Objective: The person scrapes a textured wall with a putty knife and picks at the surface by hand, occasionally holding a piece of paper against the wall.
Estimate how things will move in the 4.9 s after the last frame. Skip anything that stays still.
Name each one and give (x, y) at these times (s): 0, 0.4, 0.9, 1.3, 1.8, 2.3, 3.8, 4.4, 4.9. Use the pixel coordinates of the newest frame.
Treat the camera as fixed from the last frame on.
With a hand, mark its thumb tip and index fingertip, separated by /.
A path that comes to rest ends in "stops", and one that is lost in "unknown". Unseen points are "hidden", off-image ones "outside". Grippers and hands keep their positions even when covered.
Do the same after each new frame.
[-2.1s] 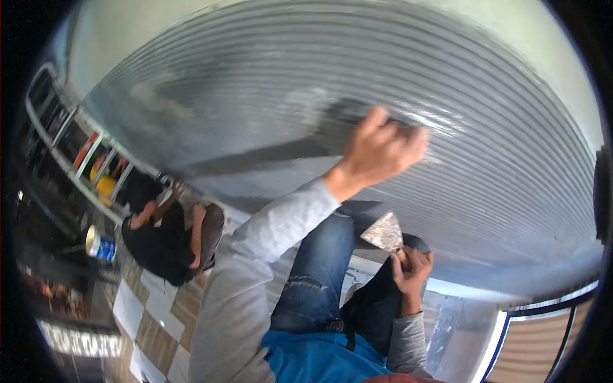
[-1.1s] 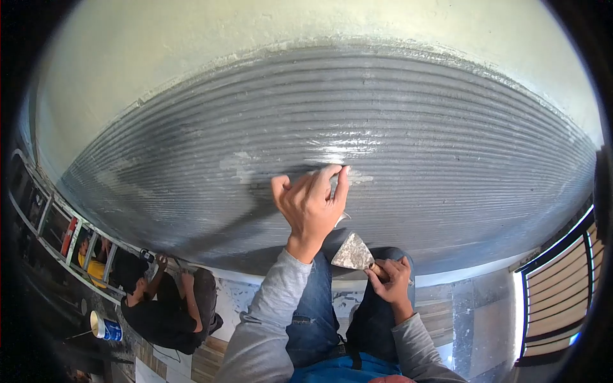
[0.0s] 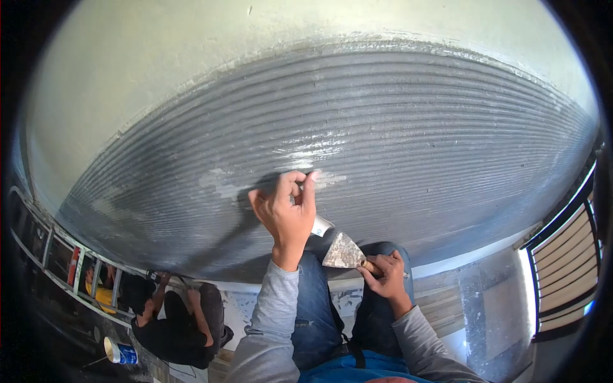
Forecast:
putty knife with wooden handle: (346, 254) (352, 253) (349, 217) (334, 209) (333, 205) (327, 200) (326, 206) (331, 204) (332, 206)
piece of sandpaper: (321, 226) (310, 250) (296, 272) (293, 265) (296, 258) (298, 252) (293, 256) (306, 259) (302, 262)
left hand: (312, 175)/(304, 181) (305, 195)/(297, 206) (324, 215)/(318, 218) (315, 213)/(307, 225) (313, 204)/(306, 219) (307, 199)/(301, 209) (303, 199)/(299, 214) (310, 199)/(308, 212) (310, 202)/(308, 214)
right hand: (360, 269)/(367, 262) (361, 270)/(370, 261) (367, 239)/(370, 211) (355, 233)/(352, 202) (353, 230)/(348, 200) (342, 222)/(340, 194) (349, 231)/(343, 201) (353, 228)/(346, 200) (353, 230)/(347, 201)

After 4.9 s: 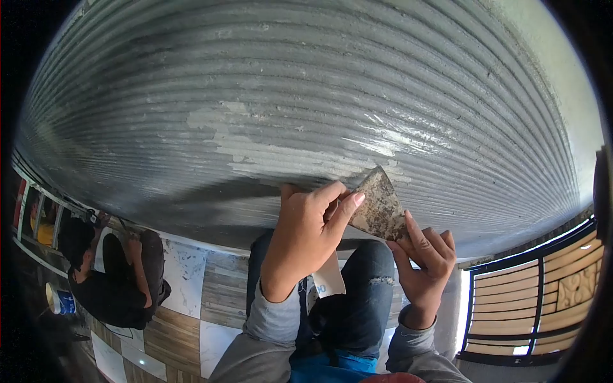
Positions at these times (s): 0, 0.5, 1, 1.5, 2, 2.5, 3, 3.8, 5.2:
putty knife with wooden handle: (381, 210) (379, 212) (390, 218) (383, 208) (386, 209) (405, 206) (384, 214) (351, 275) (354, 271)
piece of sandpaper: (328, 276) (328, 286) (342, 283) (349, 271) (350, 272) (357, 280) (331, 282) (401, 235) (399, 241)
left hand: (359, 197)/(342, 208) (359, 203)/(342, 213) (371, 209)/(358, 206) (367, 197)/(354, 192) (369, 194)/(354, 197) (384, 203)/(368, 213) (354, 196)/(345, 202) (396, 170)/(394, 169) (391, 174)/(387, 174)
right hand: (389, 241)/(405, 211) (392, 248)/(411, 211) (385, 254)/(414, 222) (378, 244)/(408, 210) (387, 247)/(413, 212) (427, 237)/(437, 202) (417, 243)/(422, 209) (357, 294)/(367, 278) (360, 293)/(370, 280)

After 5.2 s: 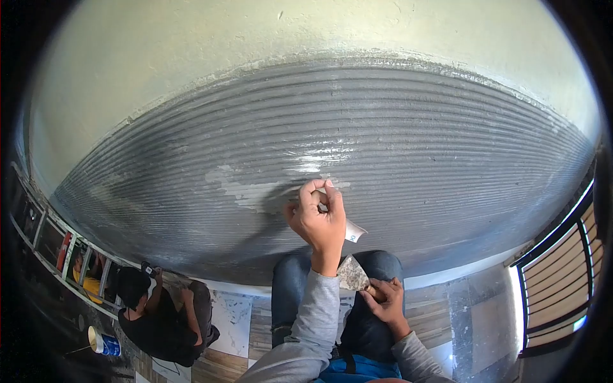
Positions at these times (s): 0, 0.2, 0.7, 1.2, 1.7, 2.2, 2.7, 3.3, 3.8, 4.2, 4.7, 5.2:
putty knife with wooden handle: (353, 276) (354, 276) (354, 276) (353, 275) (353, 275) (358, 273) (358, 271) (341, 239) (350, 220) (335, 217) (372, 252) (337, 217)
piece of sandpaper: (352, 231) (348, 231) (346, 228) (344, 223) (347, 227) (306, 278) (253, 282) (292, 293) (314, 280) (308, 278) (266, 304) (280, 291)
left hand: (331, 183)/(325, 184) (330, 182)/(324, 183) (328, 182)/(324, 179) (326, 183)/(328, 179) (337, 181)/(331, 183) (278, 228)/(285, 247) (250, 251)/(259, 249) (319, 241)/(322, 240) (336, 225)/(338, 236) (327, 224)/(331, 231) (263, 254)/(262, 278) (284, 229)/(298, 231)
right hand: (362, 294)/(369, 281) (362, 294)/(369, 282) (362, 294)/(369, 282) (363, 293)/(371, 281) (364, 294)/(372, 281) (365, 291)/(373, 279) (365, 289)/(373, 278) (362, 259)/(361, 232) (371, 238)/(363, 212) (360, 226)/(346, 204) (379, 270)/(386, 255) (346, 244)/(362, 211)

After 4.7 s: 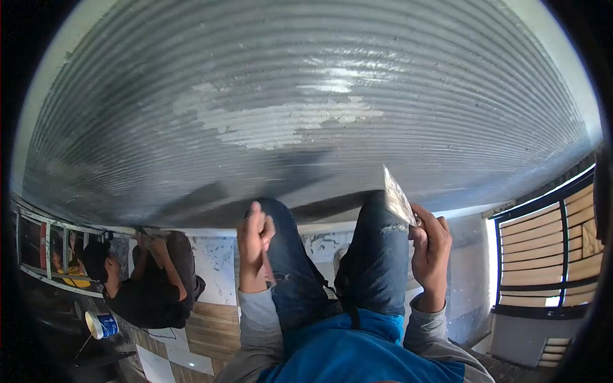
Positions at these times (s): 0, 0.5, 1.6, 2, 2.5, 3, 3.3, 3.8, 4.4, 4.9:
putty knife with wooden handle: (399, 201) (371, 157) (338, 147) (345, 151) (242, 180) (218, 184) (224, 181) stops
piece of sandpaper: (267, 267) (298, 261) (319, 208) (321, 215) (238, 251) (227, 257) stops
left hand: (256, 202)/(258, 234) (298, 174)/(314, 174) (322, 139)/(307, 130) (324, 147)/(313, 163) (190, 177)/(182, 171) (175, 188)/(169, 180) (184, 189)/(173, 178) (177, 181)/(173, 176) (185, 183)/(179, 176) (187, 181)/(183, 171)
right hand: (412, 224)/(413, 204) (379, 192)/(405, 152) (327, 174)/(360, 145) (341, 188)/(362, 158) (353, 111)/(373, 107) (388, 112)/(401, 116) (366, 109)/(380, 105) (374, 116)/(385, 112) (376, 105)/(386, 105) (370, 101)/(382, 106)

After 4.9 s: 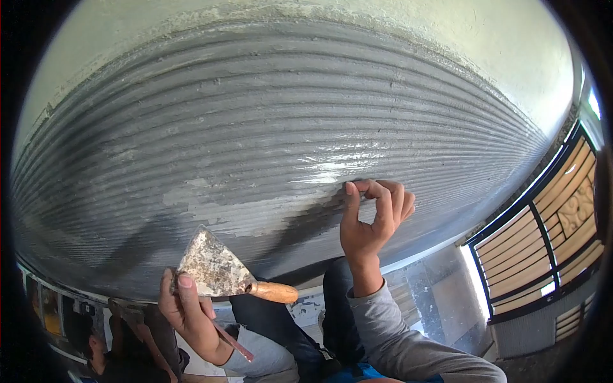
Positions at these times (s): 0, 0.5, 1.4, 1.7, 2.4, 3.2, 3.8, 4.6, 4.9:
putty knife with wooden handle: (216, 270) (215, 272) (353, 280) (336, 286) (339, 279) (337, 278) (325, 291) stops
piece of sandpaper: (233, 342) (231, 343) (344, 293) (356, 248) hidden hidden (349, 239) stops
left hand: (179, 273)/(170, 259) (170, 273)/(162, 265) (344, 231)/(337, 227) (345, 192)/(346, 187) (349, 187)/(348, 187) (349, 191)/(344, 183) (344, 189)/(342, 184) stops
right hand: (347, 182)/(359, 186) (341, 189)/(358, 192) (355, 307)/(350, 295) (349, 306)/(342, 300) (348, 299)/(342, 295) (347, 299)/(341, 294) (338, 308)/(338, 302) stops

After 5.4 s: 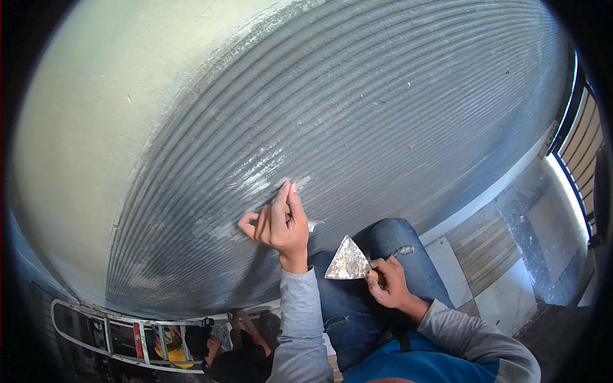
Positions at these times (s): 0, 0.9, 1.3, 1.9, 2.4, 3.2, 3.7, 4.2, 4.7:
putty knife with wooden handle: (351, 263) (354, 258) (356, 255) (298, 216) stops
piece of sandpaper: (313, 225) (309, 231) (301, 278) (291, 268) (292, 262) (291, 263) (292, 264) (296, 263) (297, 259)
left hand: (291, 185)/(286, 184) (277, 189)/(268, 197) (290, 214)/(296, 223) (276, 216)/(282, 217) (275, 211)/(282, 210) (280, 216)/(287, 213) (277, 215)/(284, 213) (276, 213)/(285, 214) (277, 210)/(286, 210)

